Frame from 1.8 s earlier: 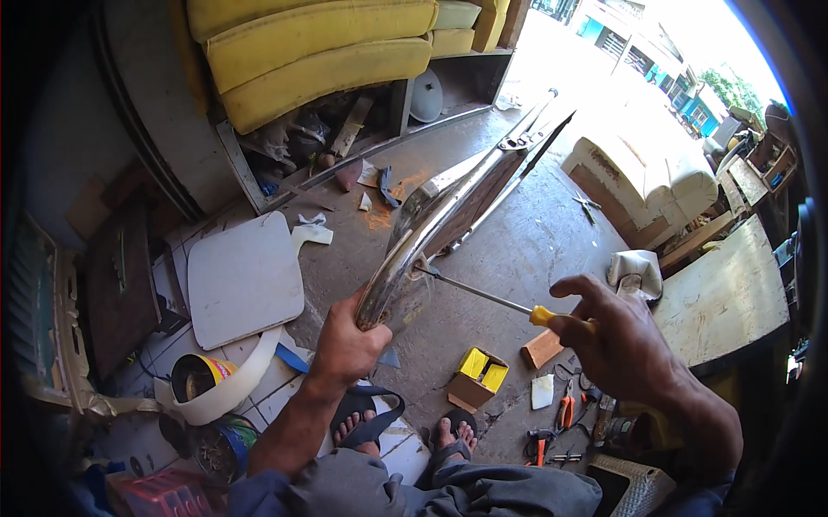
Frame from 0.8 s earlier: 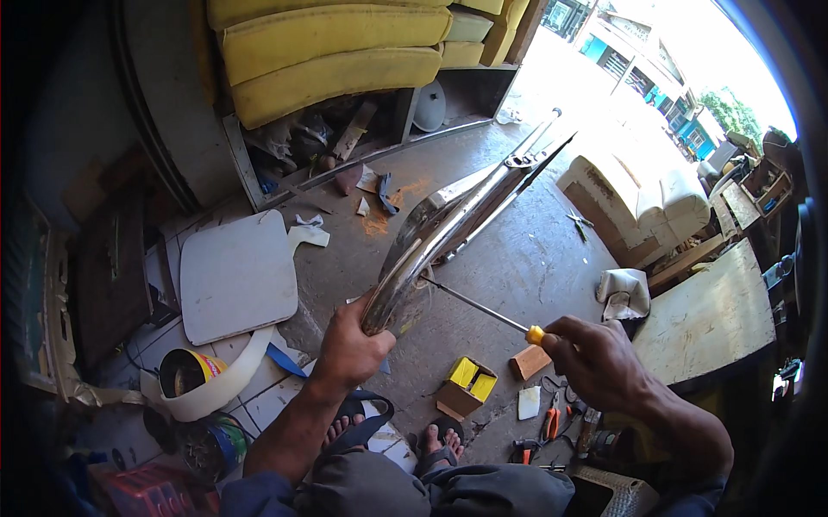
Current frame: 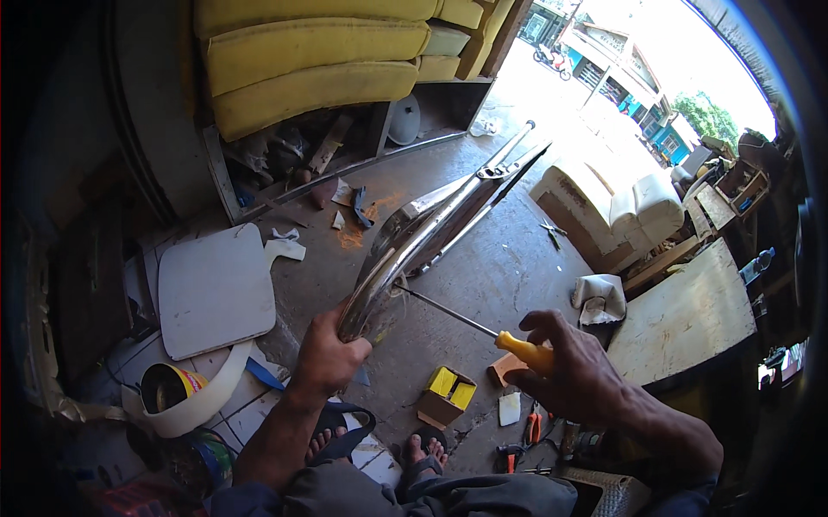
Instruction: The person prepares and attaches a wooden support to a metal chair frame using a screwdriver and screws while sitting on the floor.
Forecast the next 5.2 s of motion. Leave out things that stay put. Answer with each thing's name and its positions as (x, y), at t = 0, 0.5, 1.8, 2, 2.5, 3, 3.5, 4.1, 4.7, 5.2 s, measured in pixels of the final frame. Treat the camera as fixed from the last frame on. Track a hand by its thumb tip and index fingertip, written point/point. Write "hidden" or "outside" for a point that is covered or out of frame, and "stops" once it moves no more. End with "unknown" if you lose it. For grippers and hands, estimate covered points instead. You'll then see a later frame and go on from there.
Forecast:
rusty metal folding chair: (433, 227) (451, 224) (445, 222) (443, 223) (437, 221) (435, 226) (436, 221) stops
yellow-handled screwdriver: (499, 337) (500, 329) (488, 329) (489, 331) (488, 323) (486, 329) (487, 315) (484, 320) (481, 320) (486, 314)
right hand: (519, 367)/(525, 345) (520, 359)/(522, 332) (513, 352)/(526, 339) (514, 350)/(516, 342) (511, 352)/(520, 325) (512, 356)/(510, 318) (516, 342)/(517, 323) (511, 346)/(515, 313) (503, 349)/(510, 322) (510, 338)/(512, 310)

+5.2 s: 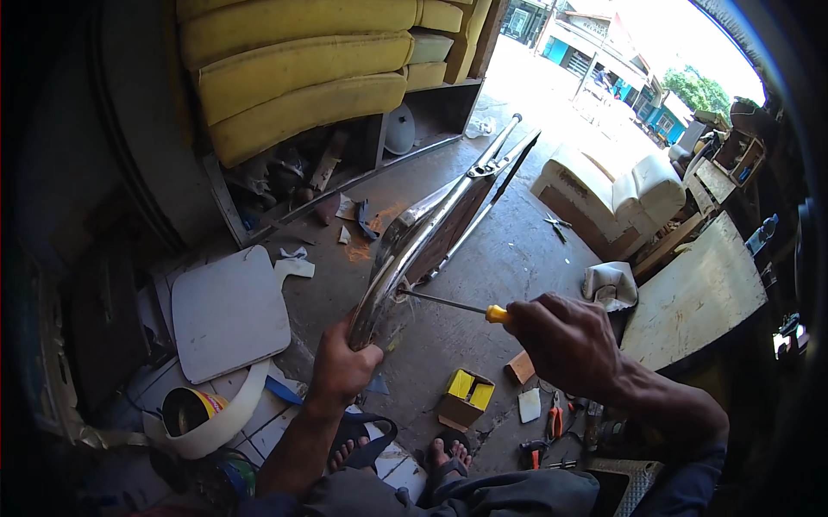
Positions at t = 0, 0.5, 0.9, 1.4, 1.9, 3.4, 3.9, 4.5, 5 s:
rusty metal folding chair: (437, 225) (427, 224) (429, 226) (428, 226) (425, 224) (429, 229) (431, 230) (412, 246) (414, 255)
yellow-handled screwdriver: (489, 313) (474, 322) (479, 314) (480, 319) (476, 305) (479, 316) (485, 311) (522, 304) (431, 368)
left hand: (372, 351)/(380, 321) (366, 348)/(375, 323) (370, 347)/(379, 319) (370, 350)/(378, 320) (368, 349)/(375, 329) (373, 354)/(378, 337) (374, 353)/(381, 335) (356, 366)/(345, 327) (345, 365)/(335, 331)
right hand: (515, 334)/(514, 306) (506, 339)/(509, 317) (508, 339)/(509, 309) (502, 334)/(505, 317) (503, 322)/(501, 300) (512, 337)/(497, 310) (505, 327)/(494, 309) (513, 332)/(522, 316) (422, 378)/(416, 377)

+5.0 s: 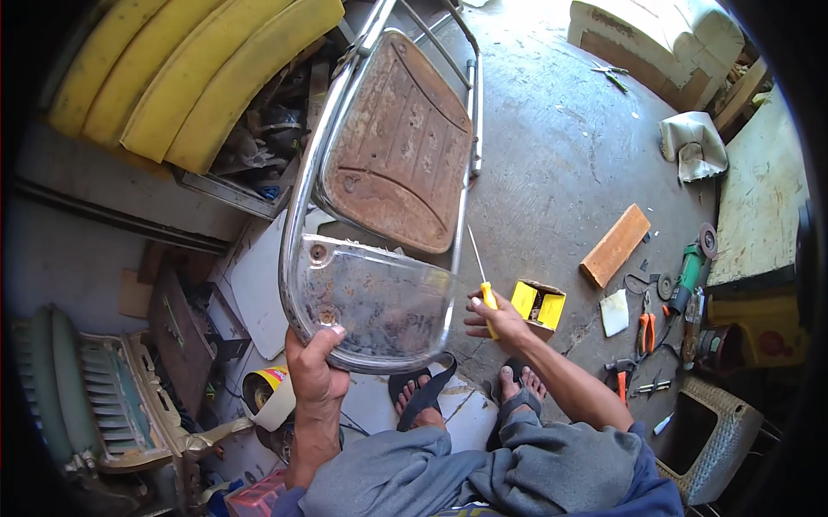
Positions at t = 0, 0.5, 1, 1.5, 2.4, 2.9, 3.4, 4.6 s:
rusty metal folding chair: (388, 174) (413, 197) (458, 237) (479, 235) (483, 228) (483, 227) (487, 228) (453, 246)
yellow-handled screwdriver: (485, 286) (533, 308) (576, 338) (562, 346) (552, 353) (549, 355) (547, 355) (551, 310)
left hand: (333, 334)/(323, 295) (334, 347)/(336, 322) (364, 380)/(375, 358) (335, 342)/(341, 333) (518, 342)/(491, 337) (523, 345)/(503, 339) (517, 348)/(492, 341) (528, 344)/(523, 342)
right hand: (474, 301)/(472, 298) (508, 316)/(517, 315) (541, 354)/(554, 350) (536, 356)/(540, 352) (529, 366)/(532, 362) (526, 367)/(532, 365) (531, 366)/(537, 363) (545, 330)/(556, 336)

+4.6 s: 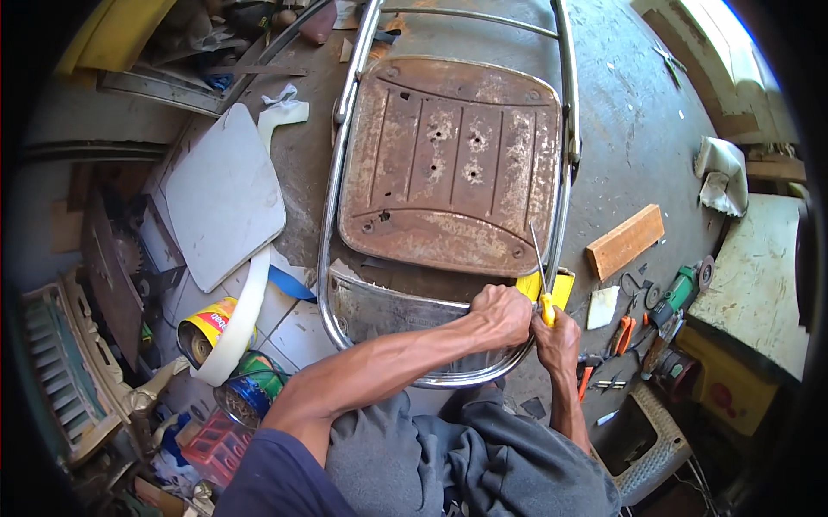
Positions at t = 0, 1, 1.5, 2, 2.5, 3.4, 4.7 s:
yellow-handled screwdriver: (545, 293) (542, 304) (542, 311) (538, 312) (533, 301) (516, 282) (518, 284)
left hand: (514, 328)/(507, 322) (510, 332)/(503, 327) (436, 313)/(426, 322) (433, 313)/(417, 328) (389, 299)/(386, 310) (391, 295)/(372, 302) (367, 294)/(348, 298)
right hand: (534, 316)/(541, 321) (529, 322)/(535, 323) (528, 322)/(533, 331) (527, 327)/(540, 333) (521, 316)/(531, 308) (504, 305)/(516, 301) (505, 310)/(516, 301)

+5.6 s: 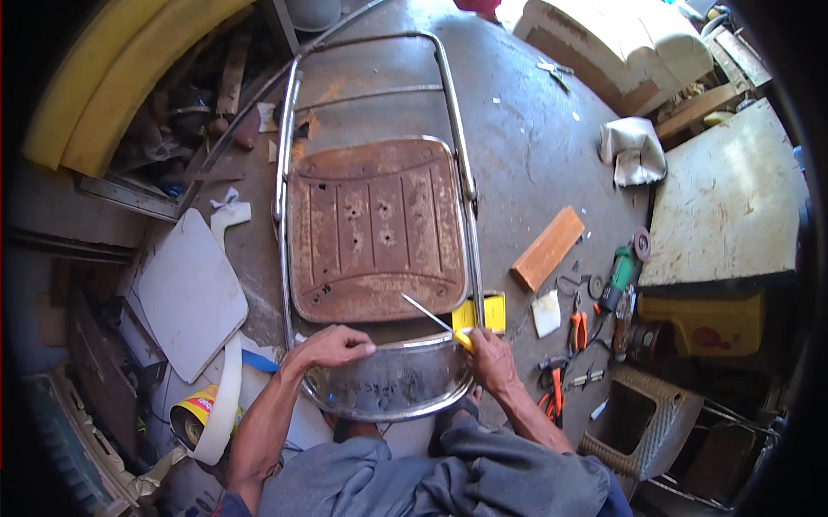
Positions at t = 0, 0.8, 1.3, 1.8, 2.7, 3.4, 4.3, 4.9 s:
rusty metal folding chair: (378, 246) (377, 255) (375, 253) (376, 256) (377, 251) (374, 257) (359, 262) (363, 264)
yellow-handled screwdriver: (457, 333) (464, 327) (462, 326) (469, 325) (478, 326) (520, 341) stops
left hand: (375, 351)/(368, 354) (453, 358)/(456, 349) (450, 358)/(453, 346) (455, 357)/(459, 346) (463, 354)/(457, 342) (403, 310)/(408, 312) (272, 357)/(283, 352) (276, 356)/(281, 349)
right hand: (466, 350)/(470, 338) (465, 345)/(475, 342) (465, 346)/(477, 340) (467, 342)/(480, 339) (481, 343)/(490, 334) (456, 347)/(462, 326) (422, 329)/(443, 341) (417, 341)/(433, 350)

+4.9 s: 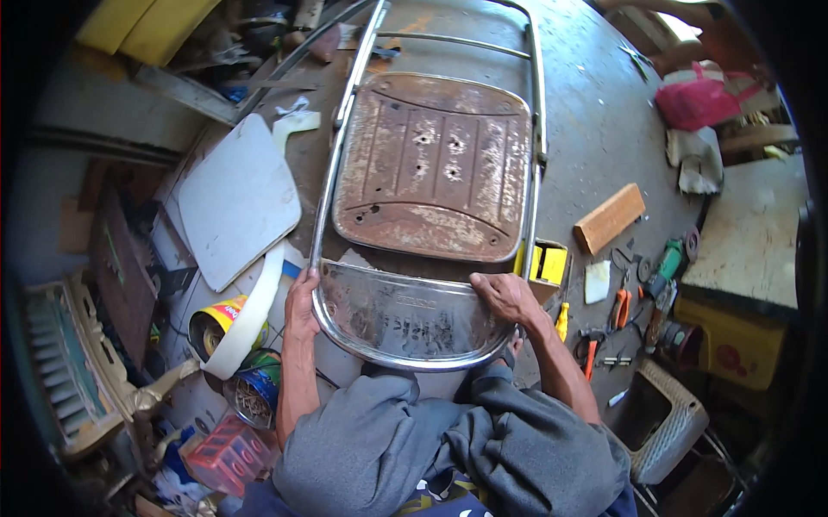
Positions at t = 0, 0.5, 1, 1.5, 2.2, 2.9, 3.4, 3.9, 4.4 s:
rusty metal folding chair: (431, 190) (431, 192) (431, 192) (435, 192) (437, 189) (444, 189) (482, 175) (530, 64) (612, 162)
left hand: (317, 270)/(324, 264) (313, 270)/(322, 264) (313, 273)/(305, 265) (415, 259)/(387, 286) (464, 277)/(430, 293) (458, 268)/(424, 285) (457, 251)/(422, 280) (447, 160)/(481, 176) (451, 161)/(504, 174)
right hand: (472, 278)/(483, 294) (466, 298)/(477, 304) (466, 302)/(478, 306) (459, 307)/(480, 308) (458, 308)/(467, 298) (522, 295)/(494, 303) (587, 296)/(541, 293) (752, 322)/(671, 213) (628, 478)/(671, 295)

